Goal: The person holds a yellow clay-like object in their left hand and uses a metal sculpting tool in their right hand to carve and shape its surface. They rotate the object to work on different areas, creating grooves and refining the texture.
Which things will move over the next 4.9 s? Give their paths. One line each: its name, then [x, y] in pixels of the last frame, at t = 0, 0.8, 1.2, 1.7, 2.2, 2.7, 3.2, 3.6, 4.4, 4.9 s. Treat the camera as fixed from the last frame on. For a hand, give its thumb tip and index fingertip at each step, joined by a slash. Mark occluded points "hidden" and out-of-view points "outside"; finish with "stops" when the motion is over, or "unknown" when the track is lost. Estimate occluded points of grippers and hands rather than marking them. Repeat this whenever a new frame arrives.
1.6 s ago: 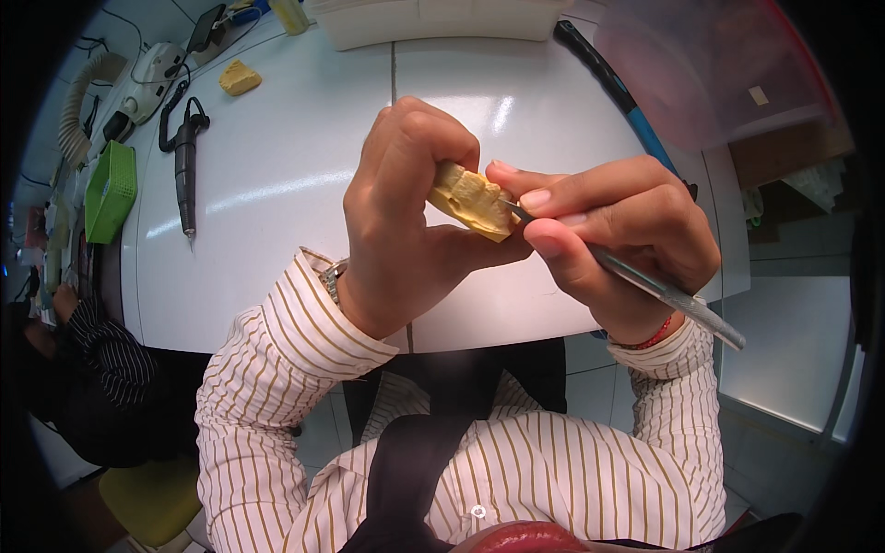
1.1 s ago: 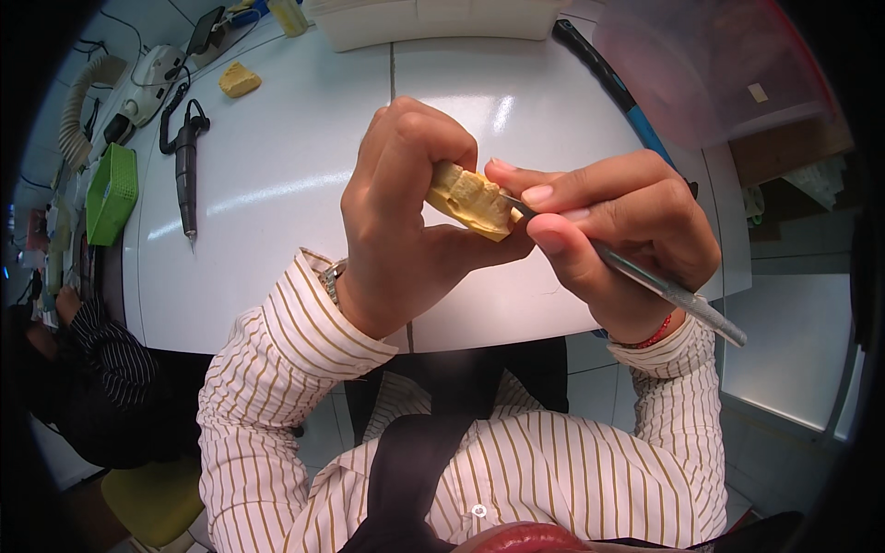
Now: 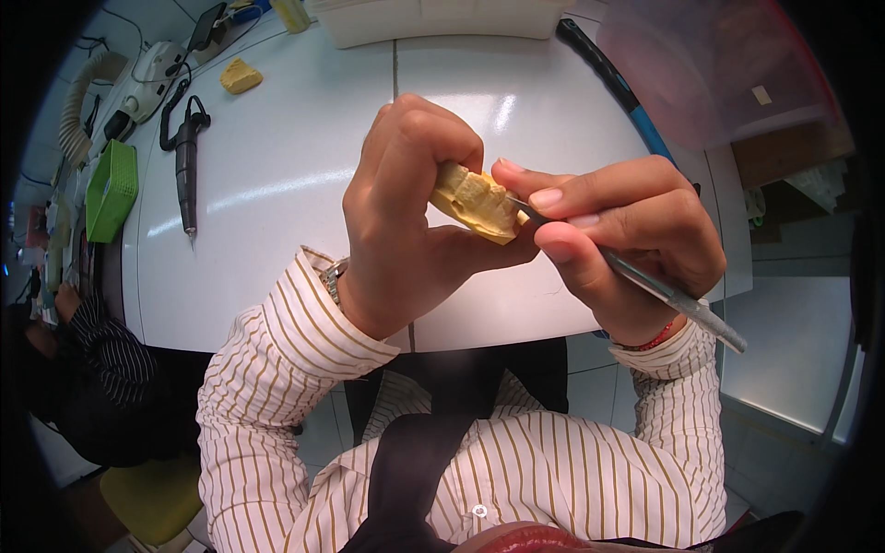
yellow dental model: [476, 203] [489, 215] [492, 203] [487, 238] [433, 80] [403, 56] [426, 75] [441, 73] [413, 55] [417, 90]
metal carving knife: [629, 271] [673, 236] [661, 277] [676, 229] [639, 126] [556, 84] [542, 92] [558, 93] [569, 96] [580, 90]
left hand: [524, 210]/[469, 159] [544, 243]/[489, 169] [551, 228]/[495, 166] [568, 282]/[484, 188] [482, 106]/[421, 64] [442, 73]/[393, 47] [463, 96]/[426, 29] [476, 108]/[433, 15] [371, 35]/[424, 39] [401, 34]/[463, 80]
right hand: [538, 244]/[584, 226] [621, 249]/[646, 204] [578, 282]/[646, 228] [641, 204]/[650, 176] [657, 70]/[566, 44] [505, 38]/[484, 66] [474, 69]/[449, 70] [491, 68]/[467, 66] [508, 55]/[483, 75] [559, 39]/[518, 55]

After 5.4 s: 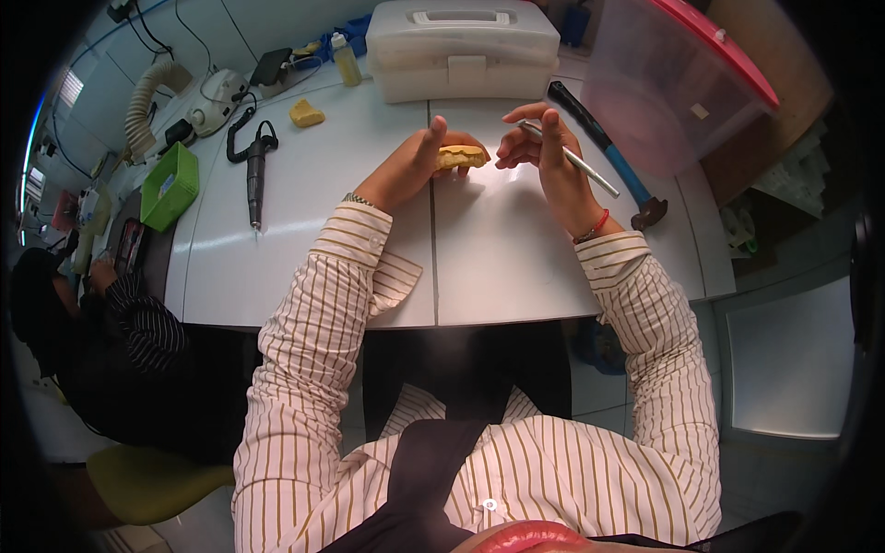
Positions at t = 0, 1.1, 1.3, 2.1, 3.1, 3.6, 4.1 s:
yellow dental model: [460, 158] [502, 188] [502, 199] stops
metal carving knife: [570, 156] [609, 210] [602, 240] [595, 254] stops
left hand: [438, 112]/[478, 159] [549, 206]/[503, 154] [540, 216]/[499, 167] [540, 223]/[504, 167] [543, 226]/[507, 171] stops
right hand: [555, 111]/[509, 126] [558, 188]/[562, 175] [550, 223]/[560, 207] [537, 236]/[553, 220] [538, 232]/[554, 220] stops

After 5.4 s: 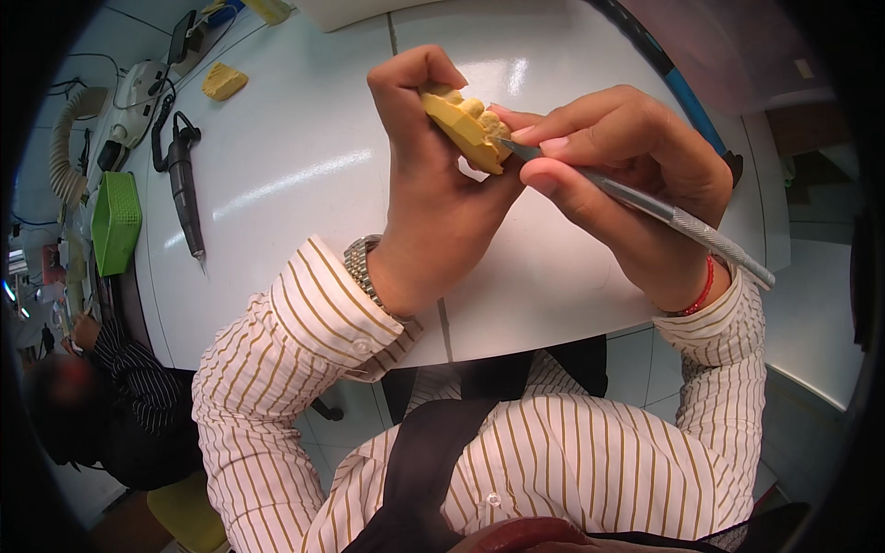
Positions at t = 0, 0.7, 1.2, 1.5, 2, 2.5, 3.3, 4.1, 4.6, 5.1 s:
yellow dental model: [465, 129] [463, 131] [477, 114] [480, 128] [480, 133] [480, 130] [482, 132] hidden hidden [493, 137]
metal carving knife: [640, 200] [641, 207] [652, 200] [647, 215] [644, 228] [642, 223] hidden [653, 212] [657, 209] [663, 202]
left hand: [542, 154]/[456, 76] [549, 161]/[446, 76] [555, 161]/[452, 72] [539, 158]/[473, 89] [515, 152]/[505, 94] [515, 152]/[507, 90] [538, 156]/[513, 109] unknown
right hand: [543, 179]/[561, 152] [540, 188]/[564, 165] [566, 167]/[586, 143] [561, 170]/[579, 150] [553, 173]/[577, 164] [553, 172]/[570, 163] unknown

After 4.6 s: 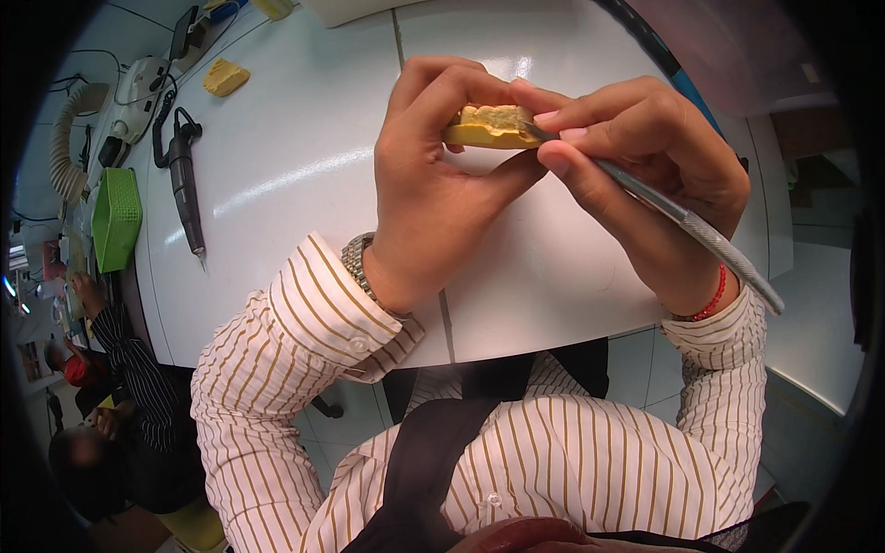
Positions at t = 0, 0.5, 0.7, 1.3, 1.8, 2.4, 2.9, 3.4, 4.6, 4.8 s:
yellow dental model: hidden [496, 133] [495, 133] [490, 133] [495, 134] [501, 136] [507, 140] [506, 136] [505, 163] [506, 164]
metal carving knife: [661, 205] [668, 198] [668, 200] [665, 210] [661, 205] [677, 195] [702, 188] [707, 157] [651, 277] [649, 278]
right hand: [560, 162]/[578, 149] [571, 155]/[593, 138] [568, 160]/[593, 146] [568, 165]/[592, 155] [567, 164]/[591, 145] [581, 162]/[611, 134] [621, 130]/[645, 107] [633, 104]/[637, 81] [569, 223]/[590, 227] [568, 228]/[586, 225]

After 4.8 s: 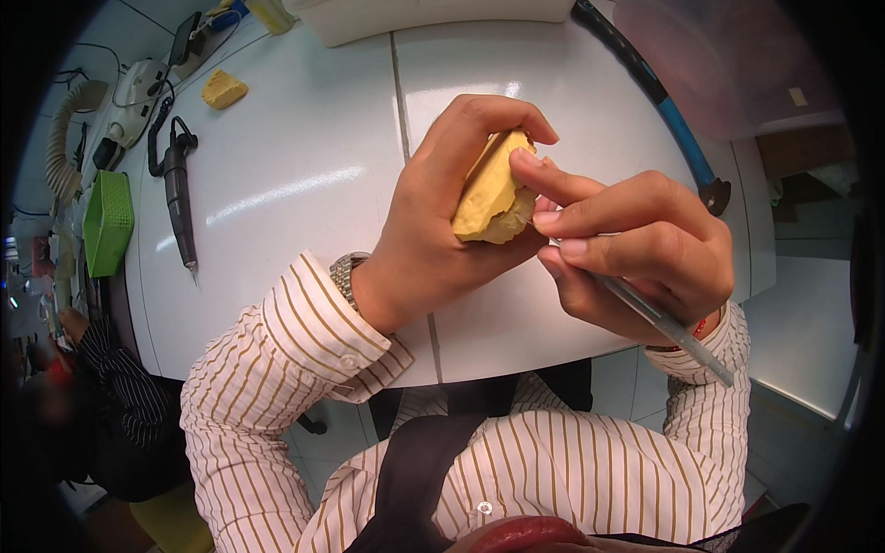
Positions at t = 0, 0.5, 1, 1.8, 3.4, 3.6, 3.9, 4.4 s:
metal carving knife: [628, 293] [620, 304] [626, 294] [637, 286] [644, 287] stops
right hand: [552, 249]/[570, 246] [543, 253]/[555, 260] [546, 245]/[564, 245] [547, 242]/[580, 234] [548, 240]/[588, 239] [545, 240]/[584, 240] [549, 234]/[582, 238] [549, 244]/[585, 245]

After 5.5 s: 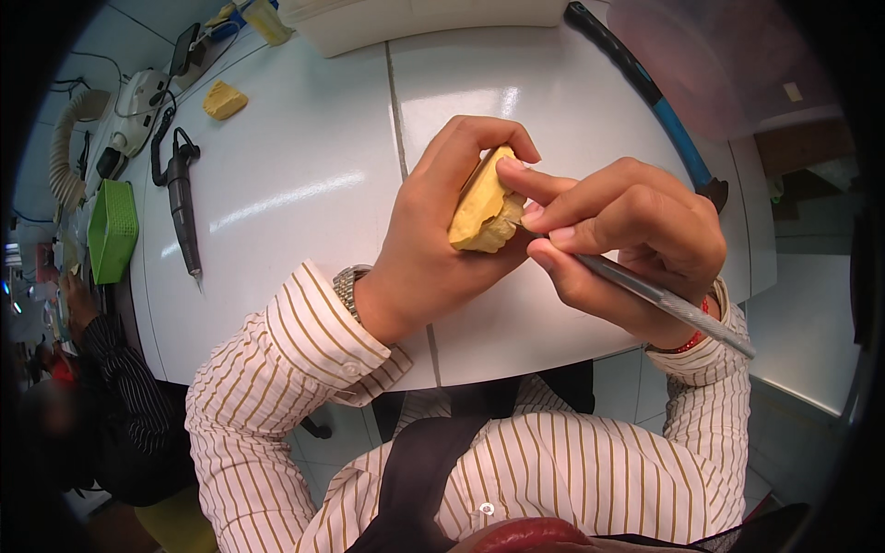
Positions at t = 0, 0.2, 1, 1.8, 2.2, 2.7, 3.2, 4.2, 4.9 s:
metal carving knife: [636, 285] [634, 286] [636, 282] [625, 288] [625, 295] [610, 309] [623, 319] [632, 302] [629, 311]
right hand: [536, 246]/[572, 241] [538, 249]/[574, 245] [542, 242]/[577, 241] [539, 248]/[572, 244] [544, 237]/[569, 244] [537, 270]/[569, 271] [549, 280]/[579, 280] [557, 249]/[580, 248] [528, 270]/[559, 259]

